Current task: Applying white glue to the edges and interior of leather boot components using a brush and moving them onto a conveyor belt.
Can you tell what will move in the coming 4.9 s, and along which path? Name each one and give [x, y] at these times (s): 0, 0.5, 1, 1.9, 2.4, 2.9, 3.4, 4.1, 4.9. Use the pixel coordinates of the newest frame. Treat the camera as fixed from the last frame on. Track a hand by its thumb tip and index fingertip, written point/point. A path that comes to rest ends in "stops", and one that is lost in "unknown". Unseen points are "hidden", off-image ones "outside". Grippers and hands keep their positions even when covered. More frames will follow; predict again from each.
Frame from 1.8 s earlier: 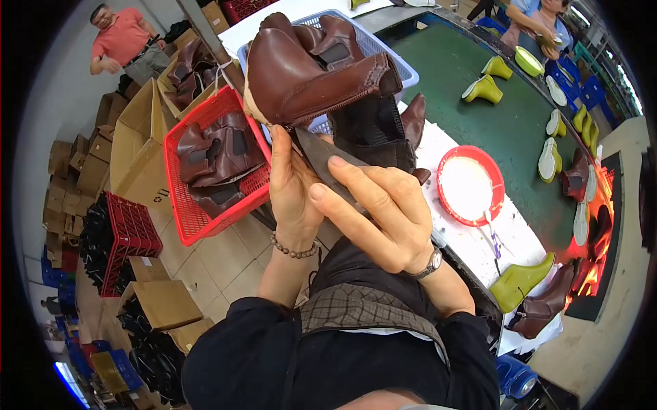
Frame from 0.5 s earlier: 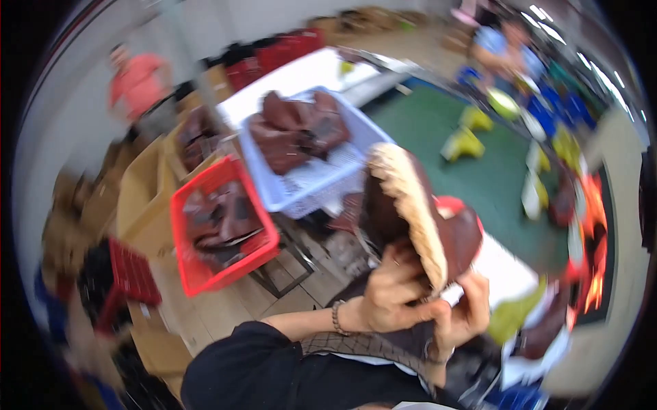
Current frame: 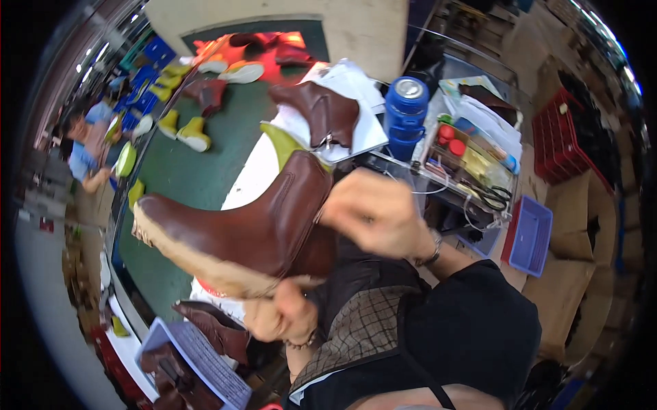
brown leather boot with tan bottom edge: [246, 234] [471, 39] hidden hidden hidden hidden hidden hidden hidden
white and purple toothbrush: [252, 230] [252, 230] [252, 230] [235, 227] [226, 246] [187, 269] [194, 283] [181, 314] [223, 239]
brown leather boot upper: [218, 330] [218, 330] [218, 330] [215, 320] [236, 335] [245, 328] [228, 328] [179, 300] [208, 304]
left hand: [288, 273]/[291, 276] [405, 342]/[438, 290] [342, 279]/[357, 257] [209, 313]/[182, 333] [206, 325]/[204, 318] [216, 311]/[214, 298] [192, 314]/[190, 307] [147, 297]/[149, 295] [244, 324]/[178, 327]
right hand: [331, 216]/[331, 204] [509, 56]/[509, 59] [483, 52]/[487, 47] [263, 211]/[253, 211] [240, 230]/[236, 226] [203, 243]/[194, 244] [212, 262]/[203, 261] [210, 327]/[187, 312] [234, 226]/[233, 222]

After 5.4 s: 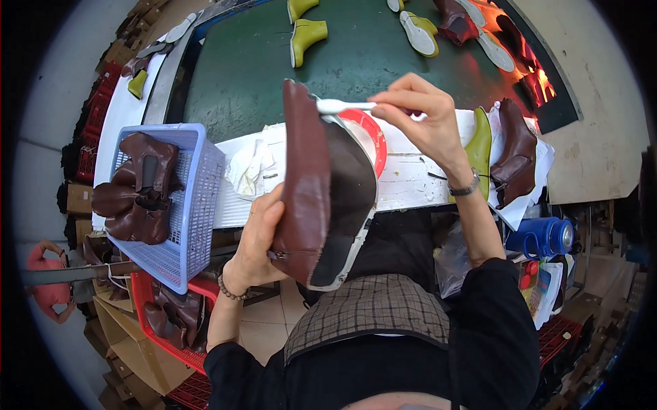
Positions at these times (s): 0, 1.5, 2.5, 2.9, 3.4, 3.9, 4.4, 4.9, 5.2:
white and purple toothbrush: [351, 106] [377, 147] [342, 201] [372, 145] [332, 162] [368, 155] [332, 148] [286, 161] [357, 132]
brown leather boot upper: [323, 190] [291, 166] [228, 131] [235, 190] [260, 215] [246, 210] [274, 230] [314, 241] [273, 191]
left hand: [308, 257]/[280, 199] [313, 243]/[224, 162] [238, 170]/[205, 141] [236, 262]/[218, 200] [188, 263]/[261, 236] [178, 262]/[243, 221] [196, 198]/[260, 151] [211, 189]/[263, 147] [192, 202]/[244, 156]
right hand: [378, 109]/[375, 100] [396, 149]/[393, 138] [369, 200]/[367, 187] [383, 144]/[387, 140] [364, 154]/[358, 145] [389, 155]/[385, 144] [360, 144]/[352, 134] [317, 148]/[312, 140] [381, 128]/[376, 118]

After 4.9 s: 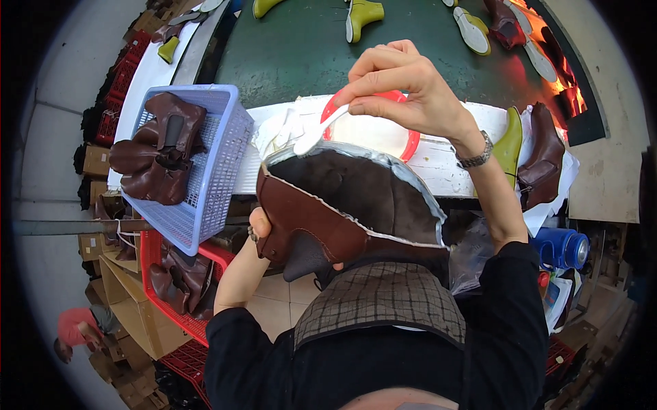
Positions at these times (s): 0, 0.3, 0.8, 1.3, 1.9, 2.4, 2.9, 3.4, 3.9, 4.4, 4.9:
white and purple toothbrush: [325, 124] [396, 109] [452, 91] [455, 87] [458, 82] [376, 43] [401, 113] [390, 126] [369, 148] [406, 128] [412, 121]
brown leather boot upper: [344, 210] [306, 154] [531, 39] [530, 72] [518, 75] stops
brown leather boot upper: [174, 121] [174, 121] [174, 121] [174, 121] [175, 125] [294, 182] [319, 217] [322, 205] [300, 164] [284, 142] [284, 133]
left hand: [241, 145]/[299, 113] [219, 156]/[279, 119] [442, 18]/[451, 25] [504, 86]/[506, 80] [169, 127]/[157, 132] [244, 181]/[258, 157] [321, 209]/[322, 199] [325, 184]/[327, 177] [295, 145]/[291, 145] [294, 166]/[255, 119] [275, 177]/[270, 133]
right hand: [359, 115]/[355, 106] [420, 109]/[417, 98] [451, 95]/[451, 96] [457, 97]/[456, 93] [457, 91]/[454, 94] [346, 84]/[345, 63] [395, 132]/[405, 117] [409, 125]/[407, 118] [389, 148]/[386, 140] [420, 130]/[420, 125] [427, 137]/[428, 129]

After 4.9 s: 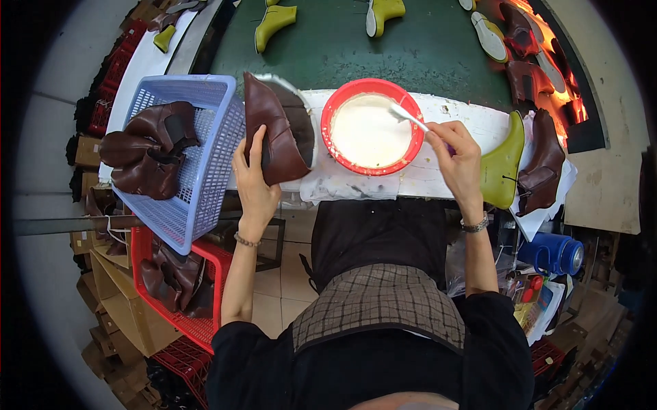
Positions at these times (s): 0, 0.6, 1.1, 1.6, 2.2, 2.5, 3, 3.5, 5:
white and purple toothbrush: [414, 120] [400, 94] [390, 132] [399, 122] [373, 113] [404, 123] [380, 116] [358, 86] [471, 73]
brown leather boot upper: [279, 128] [321, 128] [299, 96] [283, 89] [288, 159] [289, 152] [356, 182] [365, 180] [445, 11]
left hand: [268, 174]/[265, 128] [303, 183]/[290, 141] [301, 145]/[263, 105] [274, 135]/[256, 104] [252, 190]/[252, 172] [252, 181]/[254, 163] [302, 205]/[319, 184] [310, 214]/[338, 187] [130, 191]/[123, 184]
right hand: [428, 137]/[429, 129] [417, 105]/[416, 91] [413, 140]/[414, 126] [415, 137]/[414, 131] [404, 119]/[403, 108] [422, 129]/[423, 119] [410, 112]/[405, 101] [390, 88]/[382, 78] [464, 76]/[460, 81]

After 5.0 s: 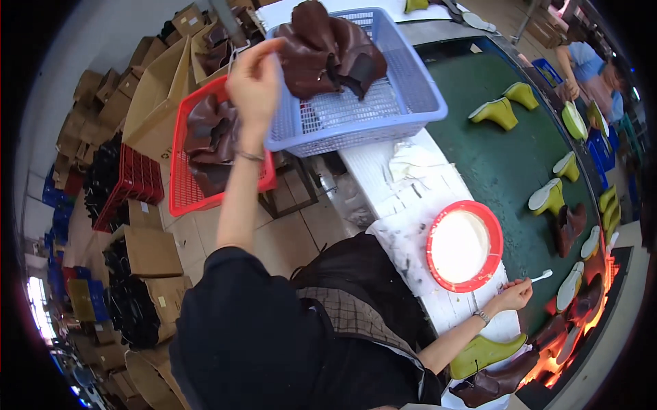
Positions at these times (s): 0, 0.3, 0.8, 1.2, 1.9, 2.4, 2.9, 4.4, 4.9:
white and purple toothbrush: [536, 279] [535, 282] [474, 269] [473, 278] [474, 277] [472, 250] [492, 245] [491, 278] [486, 279]
brown leather boot upper with zipper: [214, 131] [230, 135] [323, 133] [393, 180] [391, 178] [385, 234] [441, 201] [450, 216] [473, 205]
left hand: [289, 64]/[292, 53] [201, 134]/[203, 127] [236, 138]/[249, 132] [353, 144]/[369, 128] [409, 178]/[422, 139] [417, 240]/[428, 226] [465, 178]/[474, 156] [395, 243]/[427, 184] [422, 240]/[450, 176]
right hand: [531, 275]/[525, 275] [534, 281]/[532, 277] [481, 279]/[483, 277] [476, 289]/[483, 288] [475, 288]/[482, 284] [482, 267]/[489, 261] [466, 256]/[481, 245] [491, 293]/[500, 289] [486, 292]/[498, 288]

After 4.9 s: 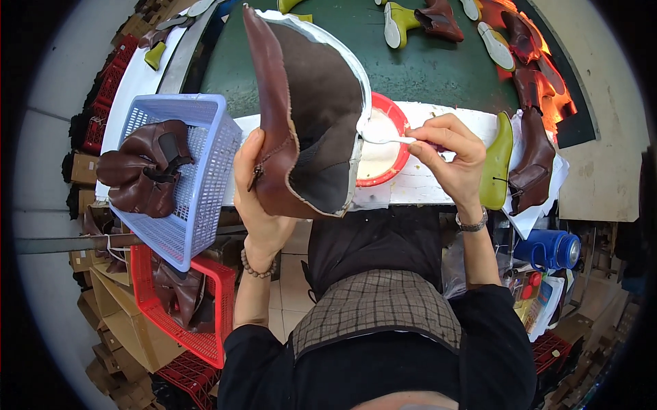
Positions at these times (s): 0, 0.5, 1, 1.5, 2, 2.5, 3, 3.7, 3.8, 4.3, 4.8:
white and purple toothbrush: [393, 139] [374, 156] [388, 140] [369, 127] [358, 118] [324, 146] [373, 136] [435, 96] [432, 90] [434, 84] [428, 84]
brown leather boot upper with zipper: [306, 118] [293, 98] [246, 142] [264, 173] [310, 188] [354, 212] [308, 192] [463, 40] [479, 45] [469, 51] [469, 51]
left hand: [313, 185]/[250, 137] [302, 137]/[243, 109] [245, 201]/[226, 159] [242, 231]/[253, 200] [261, 233]/[284, 208] [302, 245]/[329, 218] [254, 233]/[270, 193] [436, 42]/[434, 47] [464, 45]/[462, 52] [437, 51]/[434, 24] [141, 167]/[113, 186]
right hand: [410, 145]/[412, 131] [399, 160]/[399, 145] [397, 137]/[403, 135] [400, 129]/[397, 119] [387, 118]/[385, 109] [350, 131]/[349, 122] [389, 134]/[389, 122] [432, 98]/[430, 99] stops

